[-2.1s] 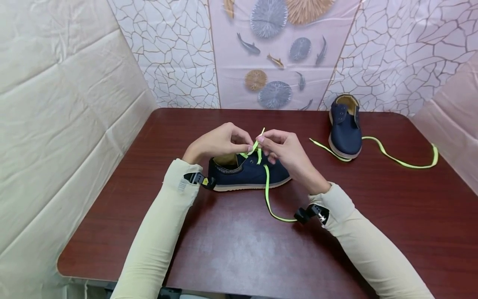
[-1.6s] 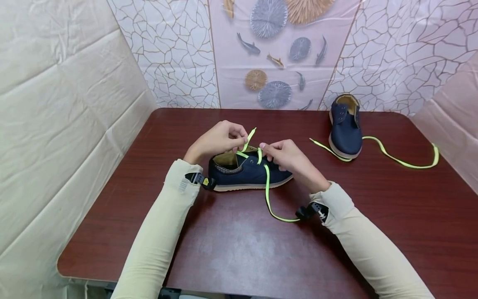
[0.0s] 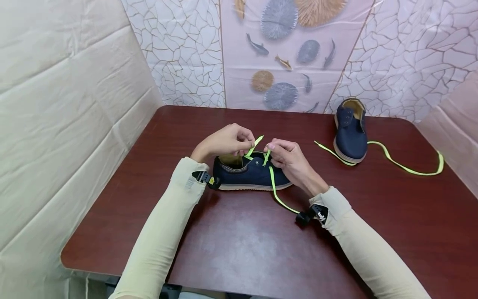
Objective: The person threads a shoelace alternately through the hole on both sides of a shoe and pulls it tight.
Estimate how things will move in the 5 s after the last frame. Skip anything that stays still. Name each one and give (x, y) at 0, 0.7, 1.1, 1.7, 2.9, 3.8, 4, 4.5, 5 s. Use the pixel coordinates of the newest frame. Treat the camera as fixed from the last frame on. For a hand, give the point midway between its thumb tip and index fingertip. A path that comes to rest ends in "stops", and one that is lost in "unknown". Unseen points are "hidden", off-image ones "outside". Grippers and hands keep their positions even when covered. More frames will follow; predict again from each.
neon yellow-green shoelace: (266, 157) (265, 155) (264, 156) (264, 157) (264, 159) (262, 166) stops
left hand: (257, 147) (242, 116) (227, 104) (263, 142) (255, 147) (253, 145) (253, 146) (255, 148) (249, 140)
right hand: (270, 147) (277, 145) (275, 146) (269, 141) (271, 141) (263, 154) (261, 155) (259, 155) (257, 154)

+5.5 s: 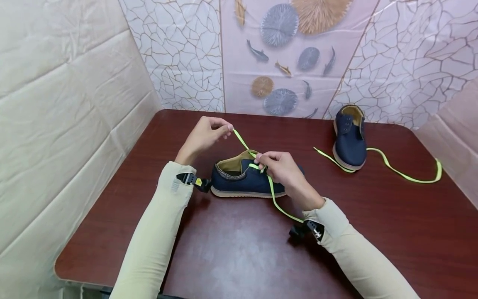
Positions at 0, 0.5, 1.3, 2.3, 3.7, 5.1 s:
neon yellow-green shoelace: (259, 166) (259, 165) (260, 166) (263, 162) (266, 165) (268, 171)
left hand: (238, 130) (231, 122) (216, 103) (208, 126) (263, 157) (264, 158)
right hand: (261, 160) (260, 160) (262, 158) (283, 144) (283, 166) (282, 182)

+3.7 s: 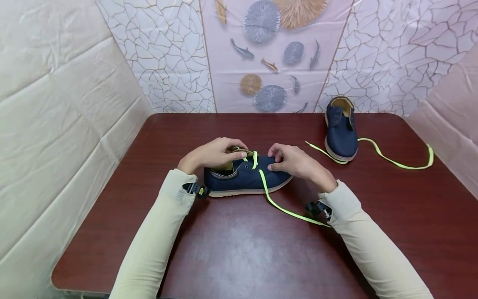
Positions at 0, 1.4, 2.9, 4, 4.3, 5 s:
left hand: (252, 155) (253, 156) (252, 157) (264, 131) (260, 127) (248, 150)
right hand: (273, 163) (272, 178) (274, 141) (260, 142) (252, 143) (252, 142)

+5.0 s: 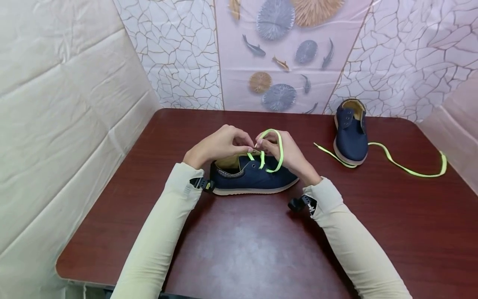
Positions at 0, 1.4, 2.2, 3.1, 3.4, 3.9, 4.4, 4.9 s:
neon yellow-green shoelace: (264, 156) (263, 158) (264, 158) (262, 157) (262, 156) (259, 156) (254, 156) (255, 157)
left hand: (257, 150) (254, 156) (258, 158) (259, 156) (260, 152) (254, 145) (249, 133) (248, 127)
right hand: (261, 142) (259, 153) (261, 155) (262, 150) (258, 148) (258, 148) (260, 148) (266, 147)

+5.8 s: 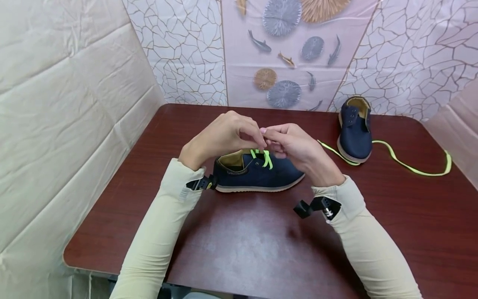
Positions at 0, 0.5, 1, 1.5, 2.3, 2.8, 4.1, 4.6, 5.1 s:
left hand: (267, 149) (263, 149) (264, 149) (257, 167) (255, 165) stops
right hand: (267, 137) (264, 138) (265, 141) (266, 142) (263, 150) (262, 153) (264, 148) (265, 149) (263, 154)

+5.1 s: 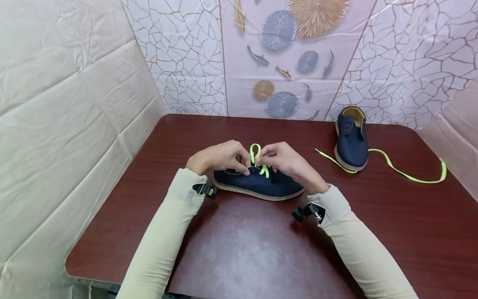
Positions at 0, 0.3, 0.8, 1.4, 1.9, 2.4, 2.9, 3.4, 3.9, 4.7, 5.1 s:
left hand: (252, 173) (253, 173) (253, 172) (254, 170) (261, 173) (260, 171) (252, 162) (251, 158) (248, 154) (237, 192) (245, 167)
right hand: (261, 161) (262, 161) (261, 162) (262, 164) (262, 163) (262, 163) (261, 161) (271, 153) (265, 181) (278, 177) (283, 181)

